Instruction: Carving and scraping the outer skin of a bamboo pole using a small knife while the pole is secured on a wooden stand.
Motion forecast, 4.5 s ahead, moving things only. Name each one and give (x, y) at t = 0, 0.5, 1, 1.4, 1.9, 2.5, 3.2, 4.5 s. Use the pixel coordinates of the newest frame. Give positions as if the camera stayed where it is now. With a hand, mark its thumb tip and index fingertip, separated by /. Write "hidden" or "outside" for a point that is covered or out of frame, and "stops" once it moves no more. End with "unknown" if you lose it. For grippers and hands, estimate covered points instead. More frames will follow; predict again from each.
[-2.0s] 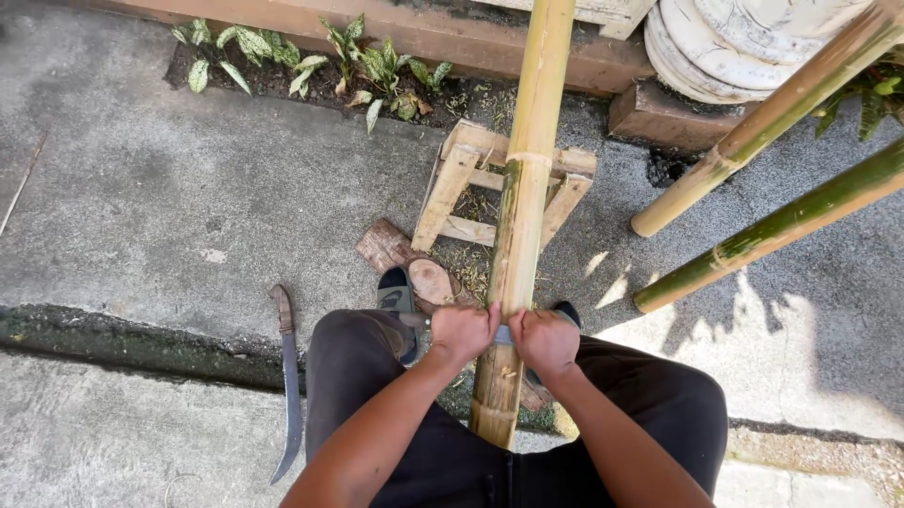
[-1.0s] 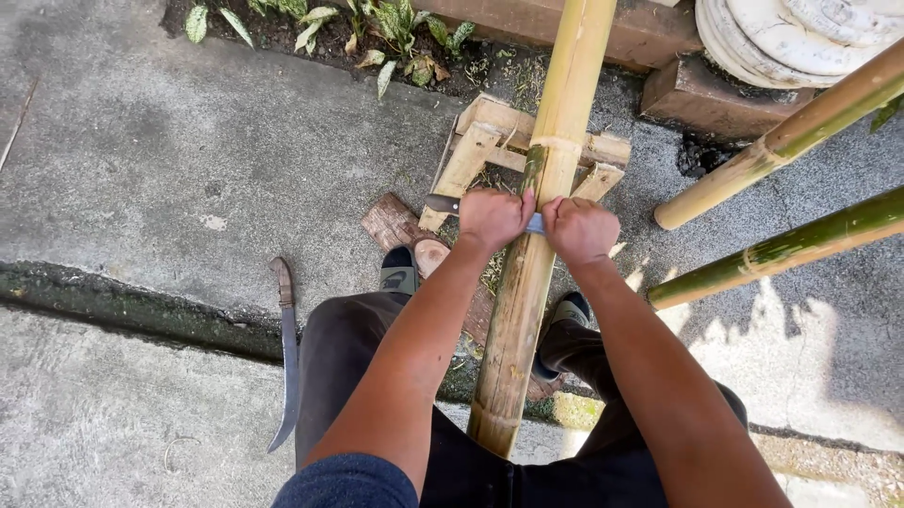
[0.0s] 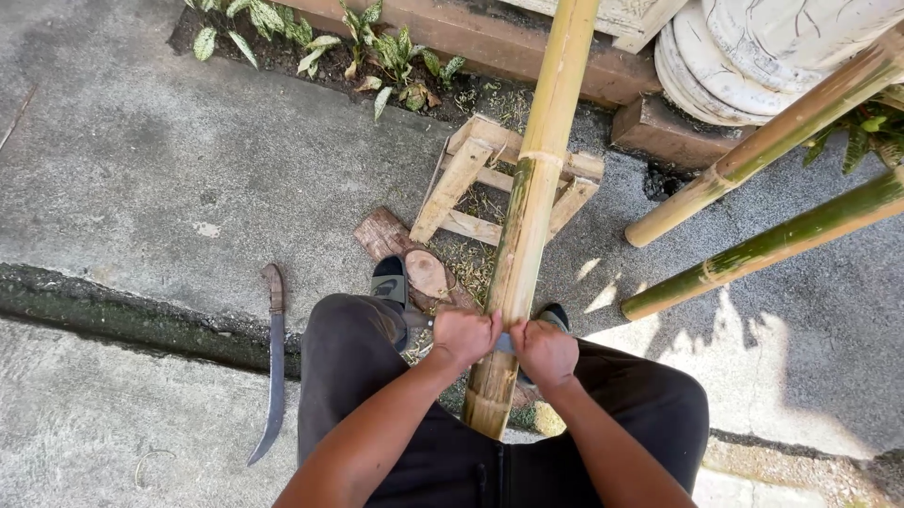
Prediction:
small knife with dark handle: (500, 341) (522, 203) (517, 224) (510, 287) (515, 256) (518, 238) (499, 350) (517, 308)
left hand: (499, 311)/(481, 338) (524, 172)/(503, 202) (517, 195)/(499, 220) (509, 259)/(488, 290) (515, 227)/(494, 257) (518, 212)/(496, 243) (498, 324)/(479, 346) (517, 282)/(492, 306)
right hand: (521, 318)/(528, 335) (546, 179)/(550, 200) (541, 201)/(543, 221) (531, 265)/(538, 286) (538, 228)/(543, 251) (544, 214)/(545, 232) (522, 325)/(527, 345) (543, 286)/(543, 305)

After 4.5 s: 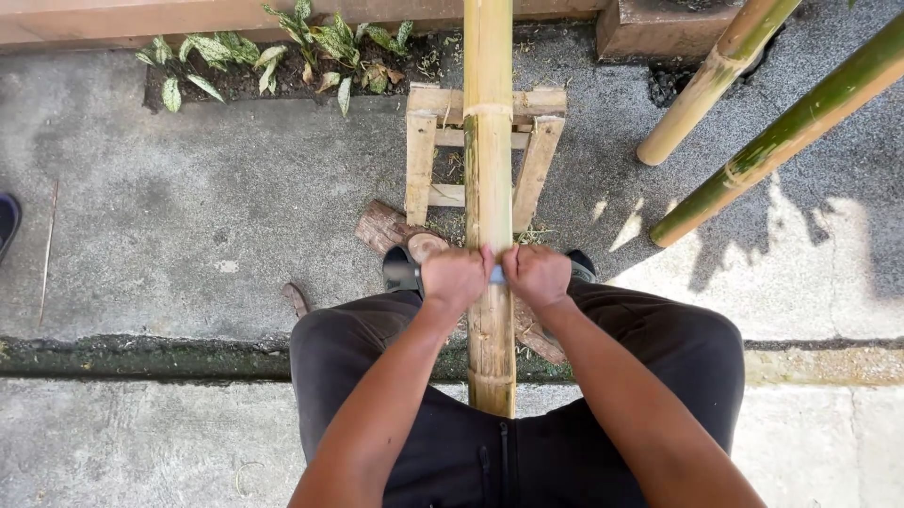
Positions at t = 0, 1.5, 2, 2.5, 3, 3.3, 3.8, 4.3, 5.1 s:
small knife with dark handle: (493, 274) (499, 302) (502, 244) (498, 299) (499, 291) (503, 234) (502, 263) (501, 309) (504, 244)
left hand: (486, 248)/(468, 279) (492, 276)/(476, 298) (499, 216)/(480, 240) (492, 272)/(477, 294) (495, 267)/(474, 291) (504, 207)/(482, 228) (502, 236)/(482, 257) (502, 283)/(483, 304) (506, 217)/(483, 236)
right hand: (511, 245)/(519, 263) (516, 273)/(524, 291) (520, 216)/(522, 234) (515, 273)/(521, 292) (516, 264)/(523, 287) (521, 209)/(524, 228) (519, 238)/(523, 257) (521, 284)/(523, 299) (520, 221)/(522, 240)

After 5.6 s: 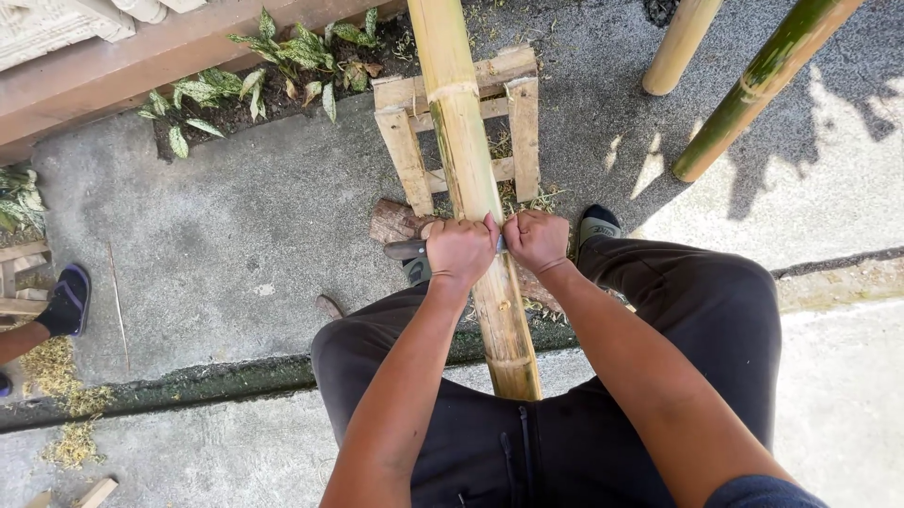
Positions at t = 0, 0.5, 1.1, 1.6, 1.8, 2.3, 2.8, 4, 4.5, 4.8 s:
small knife with dark handle: (499, 243) (508, 301) (493, 197) (504, 261) (515, 293) (486, 174) (485, 204) (473, 158) (474, 145) (477, 141)
left hand: (490, 216)/(474, 239) (502, 277)/(484, 297) (487, 165)/(470, 193) (499, 235)/(482, 259) (510, 272)/(493, 294) (482, 144)/(464, 179) (477, 178)/(461, 208) (460, 129)/(449, 163) (461, 116)/(450, 157) (462, 112)/(452, 153)
right hand: (510, 214)/(517, 231) (519, 272)/(530, 288) (505, 169)/(510, 187) (516, 234)/(525, 251) (528, 270)/(535, 286) (502, 143)/(510, 164) (499, 171)/(511, 192) (486, 124)/(499, 143) (486, 110)/(498, 132) (489, 105)/(501, 128)

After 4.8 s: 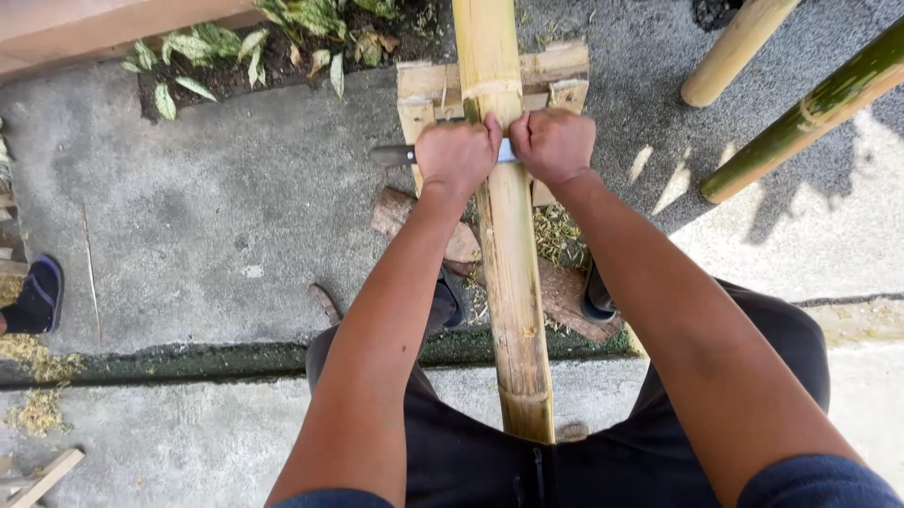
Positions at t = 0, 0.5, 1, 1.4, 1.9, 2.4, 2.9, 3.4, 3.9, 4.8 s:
small knife with dark handle: (503, 150) (509, 273) (499, 177) (500, 170) (501, 179) (502, 185) (519, 324) (526, 244) (520, 281) (523, 234)
left hand: (490, 117)/(474, 159) (501, 244)/(483, 274) (488, 146)/(471, 183) (490, 133)/(474, 173) (490, 148)/(472, 184) (492, 149)/(473, 190) (510, 287)/(493, 308) (522, 214)/(501, 241) (518, 255)/(494, 274) (528, 204)/(501, 223)
right hand: (521, 111)/(532, 138) (529, 241)/(542, 263) (518, 142)/(530, 163) (522, 135)/(532, 157) (520, 146)/(530, 167) (520, 145)/(532, 167) (533, 287)/(543, 298) (537, 215)/(544, 233) (534, 252)/(540, 269) (535, 203)/(541, 222)

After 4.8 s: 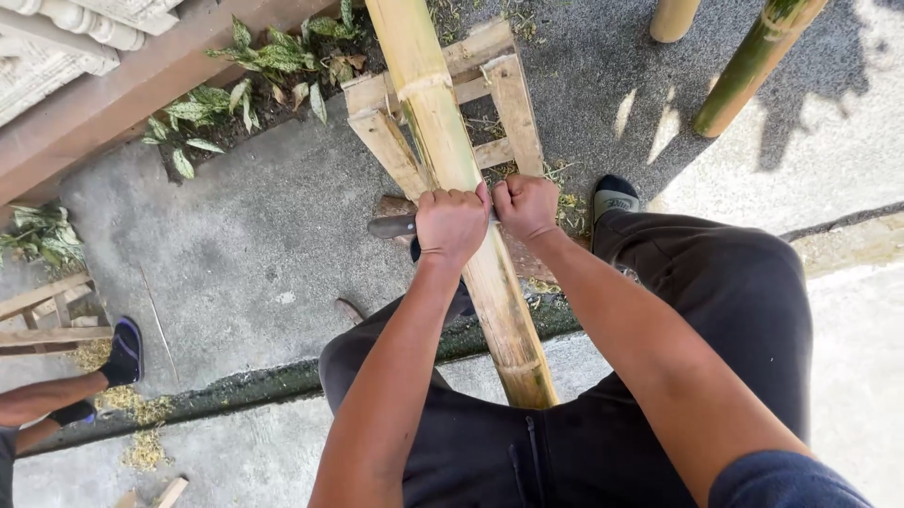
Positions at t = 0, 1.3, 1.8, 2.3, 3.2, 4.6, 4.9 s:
small knife with dark handle: (490, 214) (500, 218) (494, 218) (498, 224) (481, 232) (507, 280) (511, 259)
left hand: (483, 184)/(463, 210) (492, 188)/(474, 217) (485, 191)/(469, 221) (489, 200)/(474, 233) (470, 203)/(455, 232) (495, 261)/(480, 284) (500, 240)/(482, 268)
right hand: (498, 181)/(510, 199) (510, 187)/(516, 206) (501, 187)/(513, 207) (506, 197)/(519, 212) (491, 194)/(505, 212) (517, 243)/(532, 264) (519, 228)/(531, 244)

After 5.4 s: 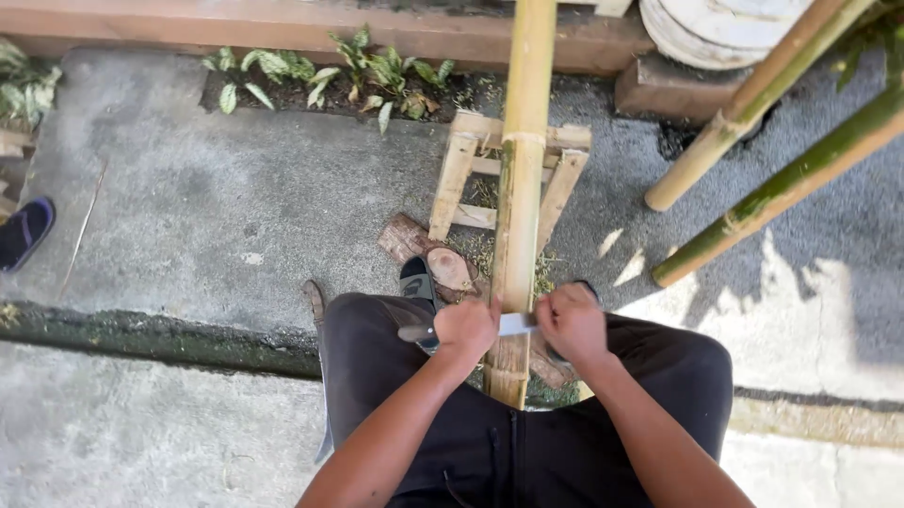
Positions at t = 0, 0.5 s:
small knife with dark handle: (506, 325) (545, 287)
left hand: (498, 298)/(482, 327) (537, 292)/(540, 303)
right hand: (544, 299)/(552, 308) (525, 354)/(522, 339)

